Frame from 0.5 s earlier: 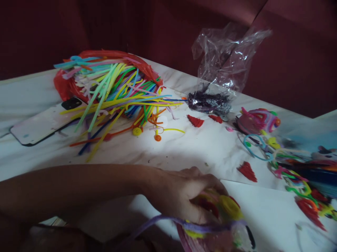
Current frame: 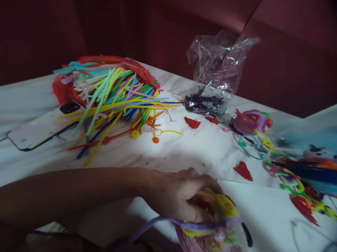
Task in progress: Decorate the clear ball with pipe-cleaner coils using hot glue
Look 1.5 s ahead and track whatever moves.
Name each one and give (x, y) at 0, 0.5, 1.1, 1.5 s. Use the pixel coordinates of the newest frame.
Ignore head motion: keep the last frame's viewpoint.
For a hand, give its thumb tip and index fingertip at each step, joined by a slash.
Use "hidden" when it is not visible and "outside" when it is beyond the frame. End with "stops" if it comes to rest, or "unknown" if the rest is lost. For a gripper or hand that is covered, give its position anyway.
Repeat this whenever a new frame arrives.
clear ball decorated with pipe cleaners: (211, 227) (218, 243) outside outside
white hot glue gun: hidden (335, 226) outside hidden
left hand: (208, 226)/(221, 198) (213, 223)/(228, 207) outside/(247, 247) outside/(243, 238)

